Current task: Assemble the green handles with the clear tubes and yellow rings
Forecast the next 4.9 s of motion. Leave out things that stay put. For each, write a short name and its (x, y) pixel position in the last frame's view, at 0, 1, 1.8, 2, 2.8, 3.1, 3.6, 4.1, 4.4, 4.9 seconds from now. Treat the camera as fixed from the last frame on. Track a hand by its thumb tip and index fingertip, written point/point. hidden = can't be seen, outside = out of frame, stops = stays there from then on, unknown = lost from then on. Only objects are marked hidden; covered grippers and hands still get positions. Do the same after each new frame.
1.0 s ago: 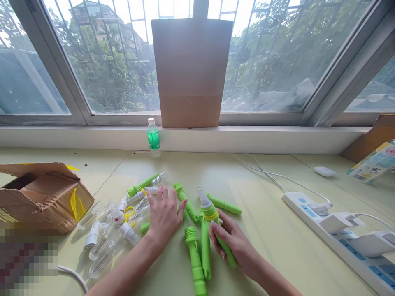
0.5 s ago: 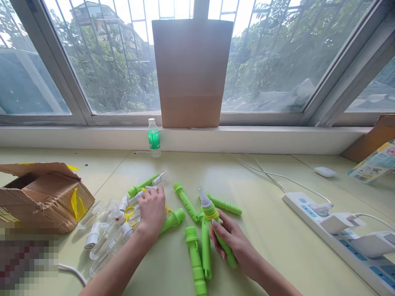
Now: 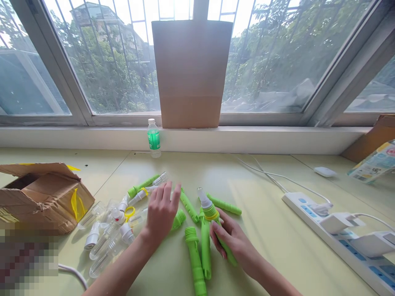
green handle with white tip and yellow ring: (219, 234) (218, 235) (215, 227) (215, 228) (216, 227) (215, 228) (214, 225) (215, 225) (210, 224) (214, 226)
clear plastic tube: (142, 213) (195, 203) (189, 204) stops
left hand: (173, 194)/(179, 185) (189, 216)/(204, 212) (191, 204)/(186, 195) stops
right hand: (210, 221)/(204, 207) (205, 230)/(205, 222) (207, 228)/(202, 212) (207, 230)/(208, 221) (208, 227)/(207, 222) (207, 229)/(206, 218) (209, 226)/(205, 221) (209, 227)/(205, 220) (211, 224)/(203, 228) (209, 228)/(207, 226)

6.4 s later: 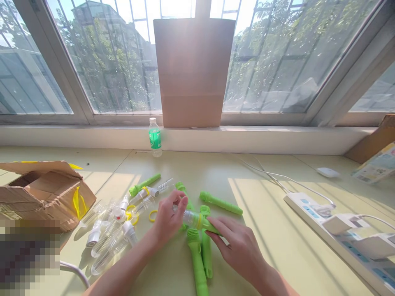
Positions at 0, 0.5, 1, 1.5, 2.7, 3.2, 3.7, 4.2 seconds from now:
green handle with white tip and yellow ring: (211, 227) (208, 232) (212, 238) (210, 224) (211, 239) (212, 226) (210, 240) (208, 227)
clear plastic tube: (186, 215) (186, 221) (186, 224) (186, 217) (187, 226) (187, 218) (188, 227) (188, 219)
left hand: (186, 198)/(187, 203) (184, 196)/(185, 206) (188, 207)/(187, 212) (183, 193)/(187, 208) (189, 215)/(190, 214) (184, 193)/(186, 211) (187, 209)/(185, 226) (187, 204)/(188, 215)
right hand: (211, 231)/(206, 224) (210, 238)/(203, 230) (205, 238)/(205, 250) (214, 227)/(208, 219) (205, 241)/(205, 253) (216, 231)/(207, 221) (206, 241)/(203, 251) (213, 232)/(205, 222)

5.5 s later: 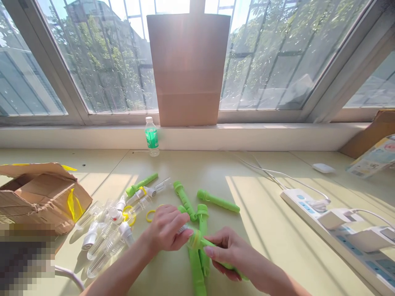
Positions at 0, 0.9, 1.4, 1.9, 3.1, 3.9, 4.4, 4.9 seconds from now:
green handle with white tip and yellow ring: (211, 248) (236, 194) (219, 199) (217, 198) hidden hidden hidden hidden
clear plastic tube: (185, 231) (216, 179) (200, 191) (192, 191) stops
green handle: (218, 201) (218, 201) (218, 201) (211, 210) (220, 197) (220, 198) (220, 202) (211, 210)
yellow ring: (151, 216) (151, 216) (151, 216) (151, 216) hidden hidden (180, 192) (182, 195)
left hand: (190, 230)/(190, 226) (183, 200)/(182, 194) (187, 204)/(184, 201) (187, 205)/(183, 209) (171, 208)/(167, 208) (165, 204)/(174, 200) (179, 200)/(184, 199) (183, 199)/(187, 196)
right hand: (202, 249)/(203, 265) (237, 199)/(237, 195) (227, 204)/(222, 197) (217, 212)/(214, 208) (227, 203)/(226, 196) (226, 204)/(224, 198) (226, 205)/(224, 199) (219, 214)/(214, 208)

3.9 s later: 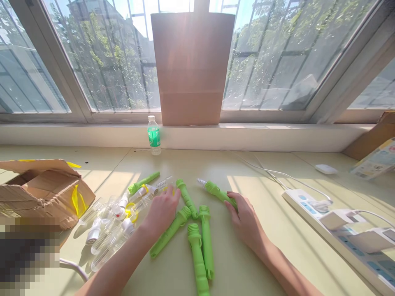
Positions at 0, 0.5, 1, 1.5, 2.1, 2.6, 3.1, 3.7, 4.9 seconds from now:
green handle: (223, 197) (223, 200) (215, 208) (216, 209) stops
yellow ring: hidden (183, 190) (185, 193) (192, 195) stops
left hand: (167, 202)/(176, 198) (181, 198)/(186, 197) (185, 197)/(189, 194) (191, 203)/(194, 199) (196, 206)/(191, 201) stops
right hand: (227, 203)/(226, 197) (227, 204)/(226, 199) (220, 213)/(216, 207) (220, 214)/(215, 208) stops

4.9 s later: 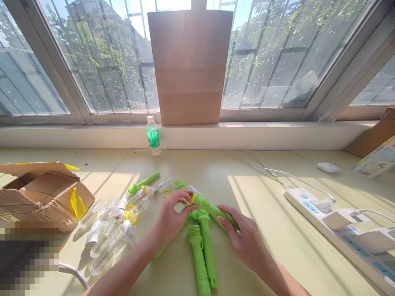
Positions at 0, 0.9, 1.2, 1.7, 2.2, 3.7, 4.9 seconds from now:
right hand: (222, 217)/(217, 210) (221, 216)/(216, 210) (220, 216)/(215, 211) (220, 215)/(213, 212) (219, 214)/(213, 211) (219, 210)/(214, 218) (216, 214)/(213, 223)

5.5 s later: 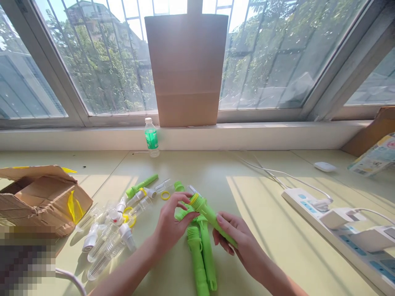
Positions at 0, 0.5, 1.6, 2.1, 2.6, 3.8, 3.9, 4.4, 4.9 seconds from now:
right hand: (215, 214)/(215, 234) (211, 218)/(212, 233) (210, 221)/(206, 229) (212, 219)/(210, 233) (213, 218)/(213, 238) (211, 218)/(207, 220) stops

